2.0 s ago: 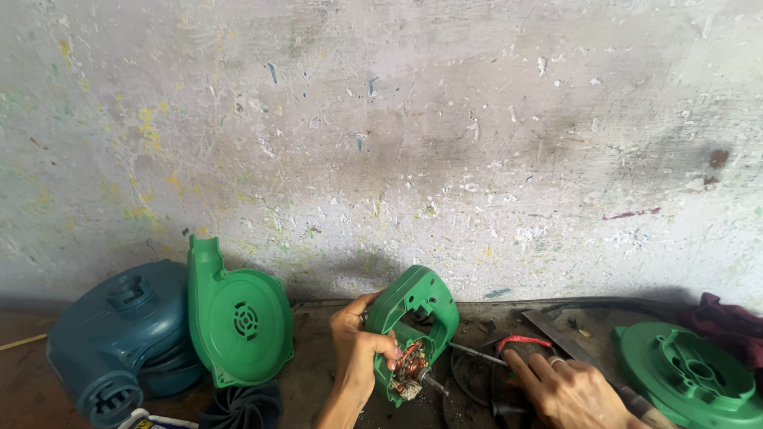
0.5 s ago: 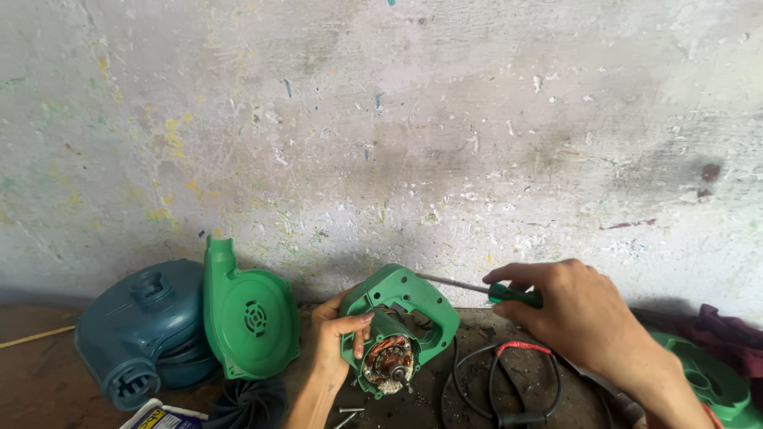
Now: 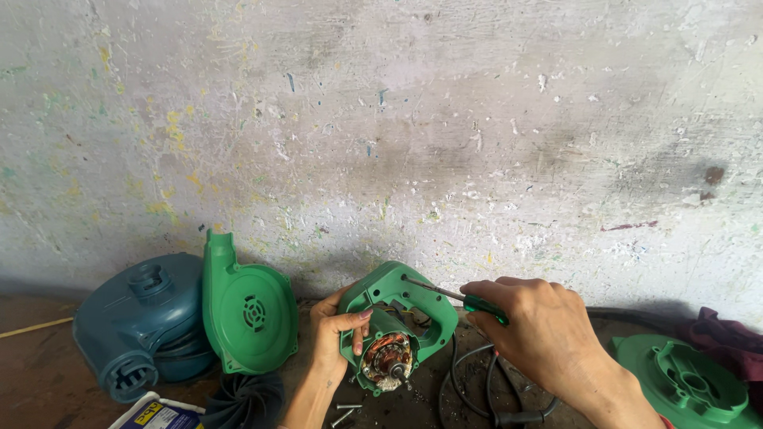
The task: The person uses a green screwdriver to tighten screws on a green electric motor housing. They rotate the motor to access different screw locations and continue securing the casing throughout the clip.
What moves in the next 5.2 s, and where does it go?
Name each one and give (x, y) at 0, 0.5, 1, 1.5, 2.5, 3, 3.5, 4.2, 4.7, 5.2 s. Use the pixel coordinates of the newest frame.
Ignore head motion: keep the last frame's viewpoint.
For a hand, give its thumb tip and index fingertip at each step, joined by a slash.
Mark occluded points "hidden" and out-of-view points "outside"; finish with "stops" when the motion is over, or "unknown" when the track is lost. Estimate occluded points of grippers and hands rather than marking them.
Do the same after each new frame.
green motor housing: (396, 328) (395, 325) (394, 322) (391, 321) (436, 354) (428, 352) (428, 354) (436, 354) (455, 354) (458, 353)
green-handled screwdriver: hidden hidden (407, 296) (498, 268) (518, 334) (501, 358) (534, 396) stops
left hand: (367, 314)/(368, 285) (366, 319)/(371, 287) (364, 328)/(378, 296) (350, 313)/(354, 288) (393, 321)/(391, 330) (380, 317)/(389, 317) (377, 315)/(390, 318) (388, 326)/(394, 308) (408, 366)/(418, 317) (427, 343)/(426, 305)
right hand: (466, 315)/(464, 288) (473, 313)/(460, 285) (456, 321)/(465, 305) (521, 287)/(523, 274) (540, 326)/(542, 313) (516, 360)/(515, 322) (479, 396)/(472, 340) (498, 365)/(516, 327) (515, 362)/(523, 328) (515, 358)/(522, 325)

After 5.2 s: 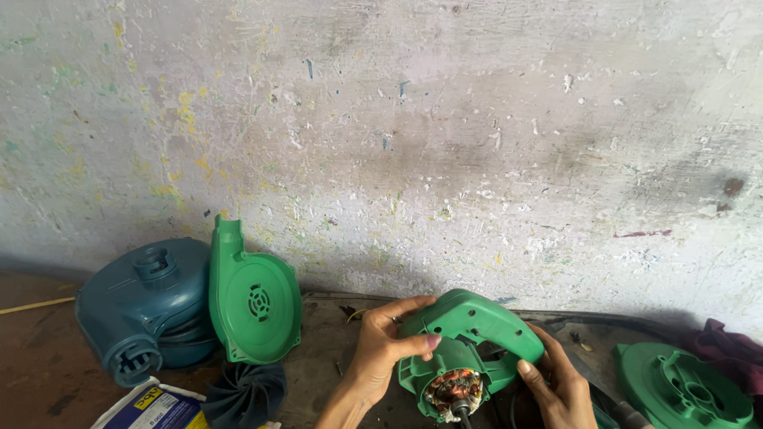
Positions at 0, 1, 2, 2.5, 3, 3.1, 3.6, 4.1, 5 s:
green motor housing: (465, 353) (456, 334) (462, 341) (457, 335) (424, 323) (413, 318) (427, 335) (430, 346) (428, 345)
left hand: (437, 342)/(437, 303) (384, 305)/(400, 313) (379, 303)/(428, 315) (391, 303)/(426, 315) (366, 289)/(385, 300) (355, 285)/(373, 297) (369, 298)/(384, 309) (379, 303)/(397, 325) (354, 338)/(337, 331)
right hand: (521, 361)/(529, 328) (474, 425)/(512, 338) (497, 406)/(518, 339) (496, 403)/(515, 339) (482, 407)/(501, 341) (480, 408)/(504, 357) (487, 422)/(492, 413) (498, 414)/(512, 414) (496, 407)/(504, 403)

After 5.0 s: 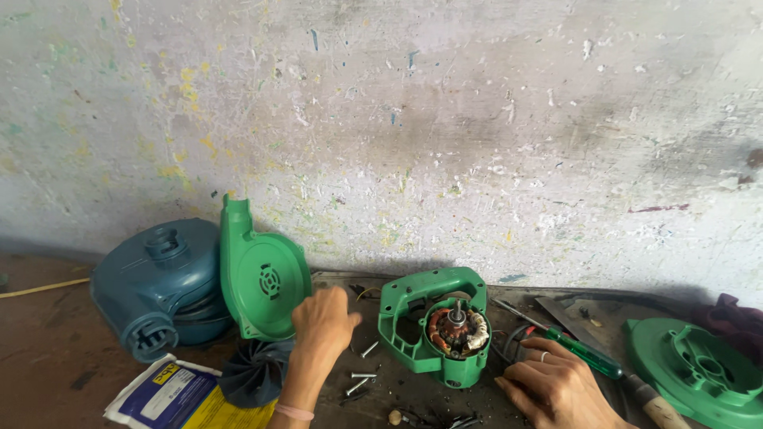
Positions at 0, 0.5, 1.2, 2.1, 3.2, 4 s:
left hand: (360, 319)/(343, 312) (347, 332)/(348, 332) (351, 335)/(350, 332) (353, 329)/(354, 323) (374, 296)/(371, 304) (392, 297)/(371, 304)
right hand: (504, 384)/(512, 380) (500, 381)/(508, 375) (503, 383)/(522, 387) (490, 386)/(498, 376) (489, 393)/(490, 380) (596, 321)/(602, 309)

